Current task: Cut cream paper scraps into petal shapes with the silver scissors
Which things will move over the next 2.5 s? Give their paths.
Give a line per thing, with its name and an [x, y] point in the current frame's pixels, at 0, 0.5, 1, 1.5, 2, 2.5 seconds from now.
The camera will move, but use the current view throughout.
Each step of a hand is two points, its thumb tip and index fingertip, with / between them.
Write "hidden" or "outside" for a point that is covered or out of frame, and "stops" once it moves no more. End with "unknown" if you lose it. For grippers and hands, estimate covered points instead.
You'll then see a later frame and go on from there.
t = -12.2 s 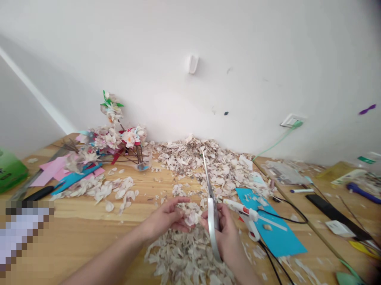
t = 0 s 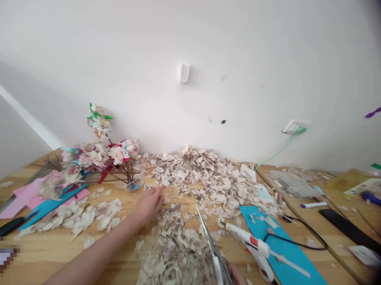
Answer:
silver scissors: hidden hidden [219, 254] [208, 276] outside [211, 281]
cream paper scrap: hidden hidden [172, 224] outside outside outside
left hand: [163, 197]/[166, 187] [161, 212]/[163, 201] [171, 235]/[168, 215] outside/[161, 271] outside/[147, 269] outside/[147, 268]

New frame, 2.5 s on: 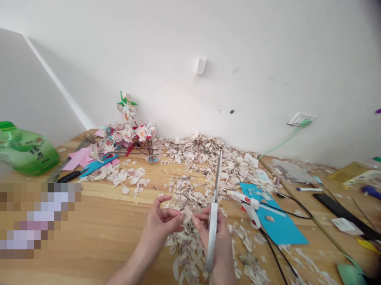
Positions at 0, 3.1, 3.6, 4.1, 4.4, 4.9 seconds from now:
silver scissors: [214, 206] hidden hidden [193, 233] [193, 235] hidden
cream paper scrap: [187, 215] [176, 191] [175, 194] [173, 192] [171, 191] [166, 190]
left hand: [186, 213]/[171, 198] [173, 191]/[158, 181] [172, 191]/[160, 183] [170, 189]/[158, 182] [169, 190]/[158, 183] [166, 191]/[152, 182]

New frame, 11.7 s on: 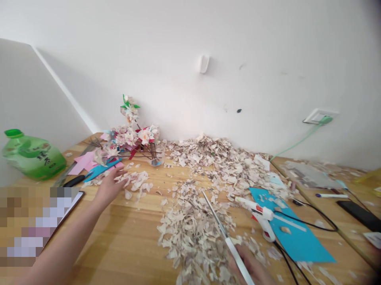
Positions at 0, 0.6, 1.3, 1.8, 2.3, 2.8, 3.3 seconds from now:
silver scissors: hidden hidden hidden [236, 229] [241, 226] [245, 228] [242, 219]
left hand: [132, 177]/[127, 168] [185, 198]/[187, 187] [205, 200]/[212, 191] [203, 204]/[212, 193] [198, 197]/[206, 193] [228, 200]/[226, 195] [211, 199]/[207, 187]

